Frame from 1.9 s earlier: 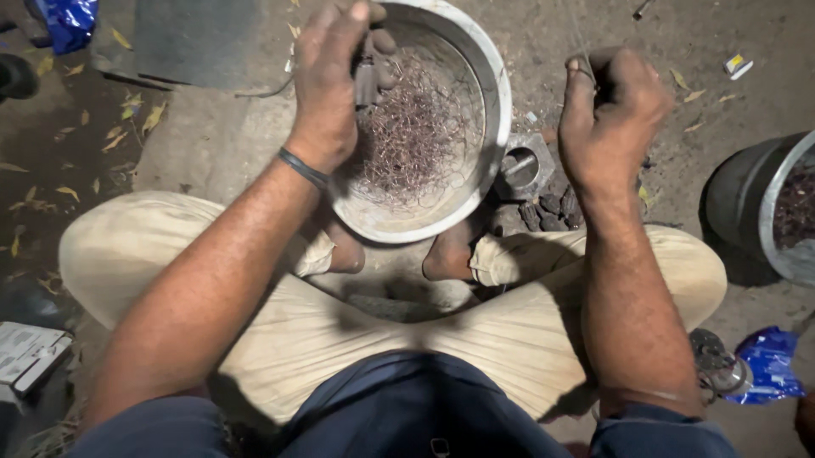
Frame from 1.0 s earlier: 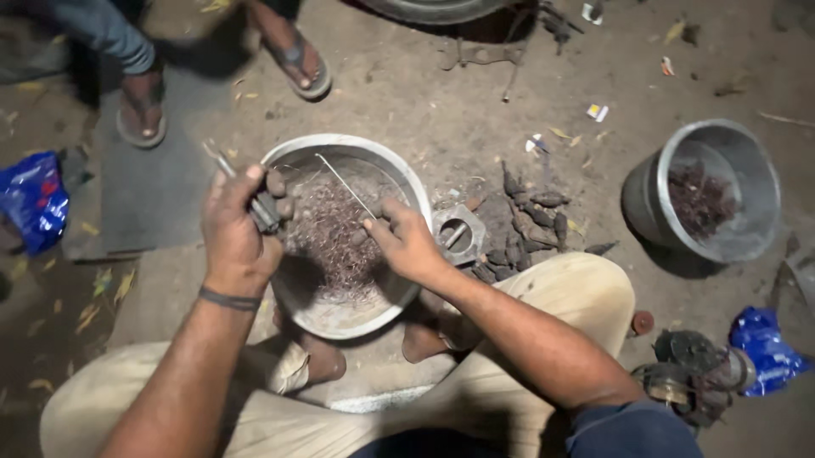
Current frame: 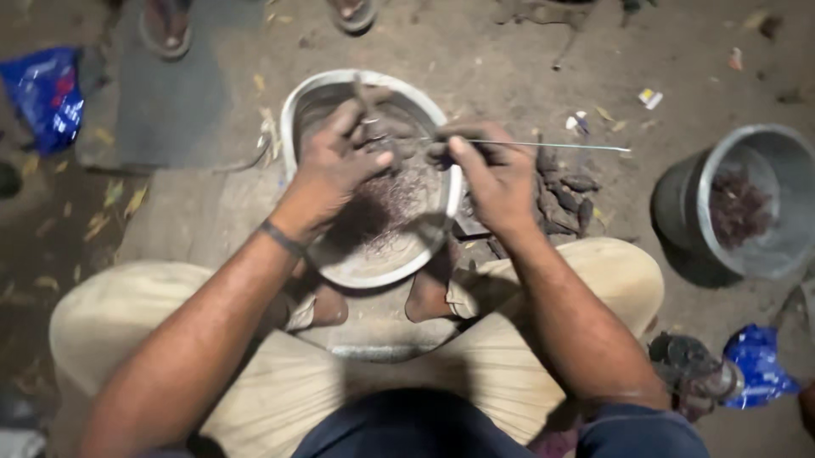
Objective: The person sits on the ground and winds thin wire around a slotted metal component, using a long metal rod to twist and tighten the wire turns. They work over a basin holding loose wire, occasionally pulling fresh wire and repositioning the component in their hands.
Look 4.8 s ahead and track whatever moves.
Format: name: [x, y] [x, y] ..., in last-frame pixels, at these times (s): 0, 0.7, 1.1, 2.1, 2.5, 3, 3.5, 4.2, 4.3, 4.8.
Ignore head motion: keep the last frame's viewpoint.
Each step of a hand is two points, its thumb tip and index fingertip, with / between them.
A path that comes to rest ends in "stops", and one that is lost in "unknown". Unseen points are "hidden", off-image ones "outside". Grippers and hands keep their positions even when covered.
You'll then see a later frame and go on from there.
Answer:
slotted metal rotor with shaft: [374, 131] [386, 141] [388, 143] [382, 150] [384, 153] [382, 154] [380, 148] [388, 153] [399, 156] [385, 157]
long thin metal rod with hooked end: [528, 144] [504, 163] [502, 167] [483, 161] [472, 159] [472, 148] [472, 154] [410, 172] [422, 159] [477, 127]
left hand: [388, 157]/[386, 94] [399, 171]/[405, 104] [402, 173]/[401, 119] [396, 180]/[397, 129] [396, 183]/[397, 133] [397, 189]/[399, 138] [383, 160]/[390, 124] [390, 169]/[402, 132] [399, 175]/[414, 136] [398, 168]/[391, 149]
right hand: [454, 141]/[444, 135] [429, 159]/[435, 154] [430, 160]/[438, 158] [426, 156]/[435, 161] [425, 156]/[431, 162] [436, 153]/[436, 165] [441, 165]/[427, 158] [426, 180]/[423, 162] [436, 154]/[438, 141] [438, 152]/[441, 151]

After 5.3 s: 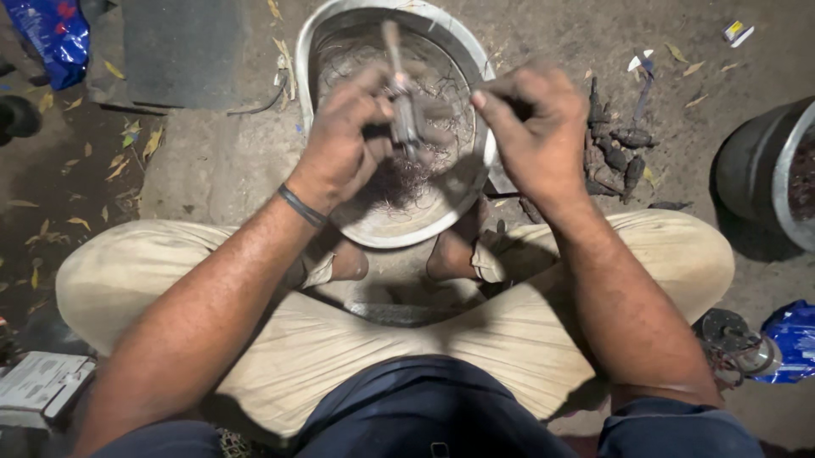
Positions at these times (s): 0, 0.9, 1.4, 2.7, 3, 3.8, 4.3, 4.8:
slotted metal rotor with shaft: [402, 98] [429, 95] [392, 83] [401, 80] [401, 84] [389, 59] [375, 63] [406, 76]
long thin metal rod with hooked end: [530, 78] [514, 78] hidden hidden hidden hidden hidden [551, 121]
left hand: [389, 108]/[424, 71] [435, 116]/[432, 84] [395, 91]/[414, 55] [397, 69]/[407, 62] [392, 76]/[420, 54] [400, 79]/[382, 46] [369, 43]/[377, 29] [399, 115]/[418, 45]
right hand: [476, 94]/[482, 96] [490, 126]/[490, 132] [479, 91]/[481, 92] [475, 101]/[488, 110] [465, 104]/[464, 98] [484, 103]/[488, 114] [507, 80]/[484, 90] [476, 110]/[465, 104]

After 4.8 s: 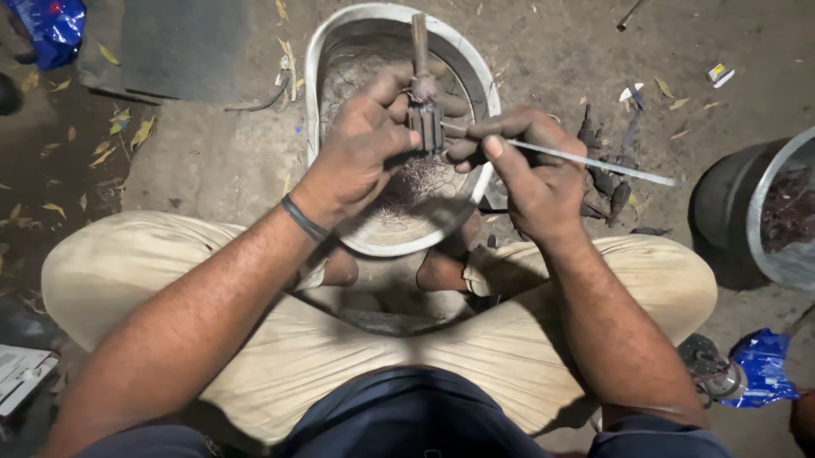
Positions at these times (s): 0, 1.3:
slotted metal rotor with shaft: [424, 99] [448, 97]
long thin metal rod with hooked end: [560, 154] [588, 163]
left hand: [415, 136]/[437, 71] [449, 142]/[443, 77]
right hand: [490, 137]/[479, 131] [515, 127]/[541, 129]

